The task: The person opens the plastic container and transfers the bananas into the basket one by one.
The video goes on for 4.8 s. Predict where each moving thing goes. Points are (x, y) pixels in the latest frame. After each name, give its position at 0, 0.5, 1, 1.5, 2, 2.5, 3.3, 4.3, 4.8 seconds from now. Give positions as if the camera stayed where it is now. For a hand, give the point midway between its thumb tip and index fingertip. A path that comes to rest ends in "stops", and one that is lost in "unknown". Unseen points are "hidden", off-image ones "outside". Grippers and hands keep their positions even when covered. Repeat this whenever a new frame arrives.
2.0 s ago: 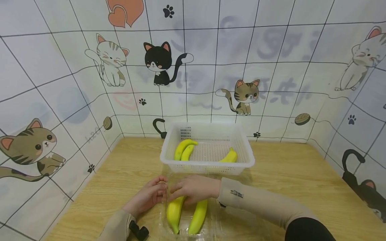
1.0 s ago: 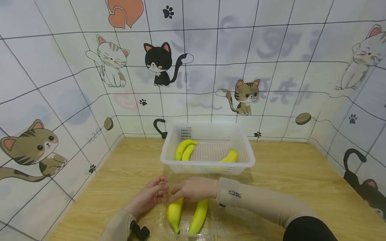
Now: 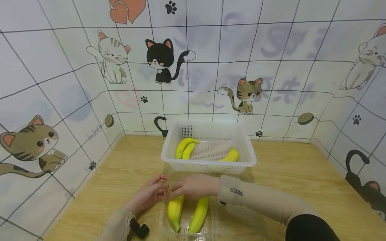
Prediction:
yellow banana: (175, 209) (176, 208) (176, 207) (177, 206) (177, 203) (178, 197) (183, 178) (187, 156) (187, 149)
right hand: (179, 199) (180, 197) (181, 196) (181, 196) (182, 193) (183, 187) (189, 171) (193, 151) (192, 144)

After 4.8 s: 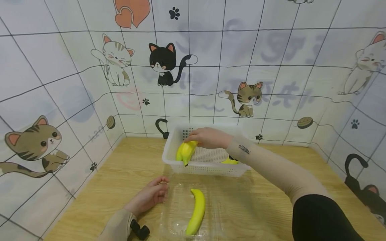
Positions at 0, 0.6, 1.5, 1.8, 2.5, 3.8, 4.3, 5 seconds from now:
yellow banana: (188, 151) (191, 146) (197, 148) (199, 147) (200, 151) (201, 149) (206, 147) (206, 147)
right hand: (194, 145) (197, 142) (202, 145) (204, 146) (204, 149) (205, 144) (199, 147) (189, 210)

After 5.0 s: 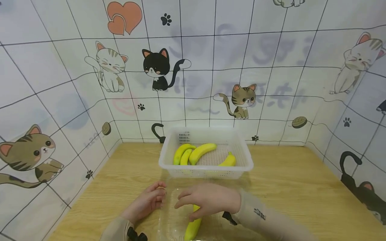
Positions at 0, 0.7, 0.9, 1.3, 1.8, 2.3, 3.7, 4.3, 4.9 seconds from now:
yellow banana: (195, 221) (195, 217) (195, 217) (195, 217) (195, 217) (194, 217) (195, 214) (196, 210) (199, 205)
right hand: (185, 214) (191, 224) (191, 225) (191, 225) (195, 227) (193, 228) (195, 222) (196, 219) (198, 215)

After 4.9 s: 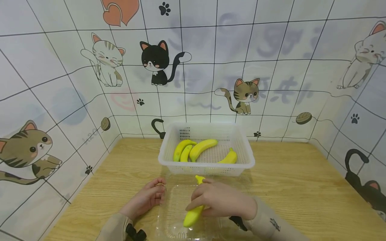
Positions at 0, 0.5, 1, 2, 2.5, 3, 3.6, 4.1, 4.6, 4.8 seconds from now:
yellow banana: (198, 204) (202, 196) (208, 185) (212, 158) (216, 149) (217, 143) (216, 137) (215, 136) (215, 129) (214, 128)
right hand: (197, 214) (200, 206) (206, 193) (209, 168) (213, 158) (214, 151) (214, 145) (213, 143) (213, 135) (211, 134)

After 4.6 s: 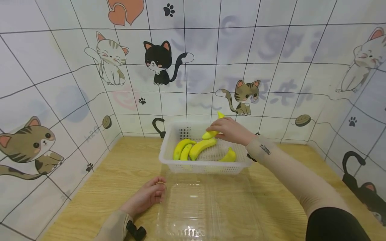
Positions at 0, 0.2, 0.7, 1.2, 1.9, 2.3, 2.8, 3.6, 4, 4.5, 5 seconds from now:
yellow banana: (216, 129) (215, 128) (214, 129) (220, 134) (225, 143) (224, 146) (225, 152) stops
right hand: (214, 135) (212, 134) (211, 135) (219, 139) (223, 148) (222, 151) (224, 156) (222, 156) (221, 148) (230, 141) (241, 140)

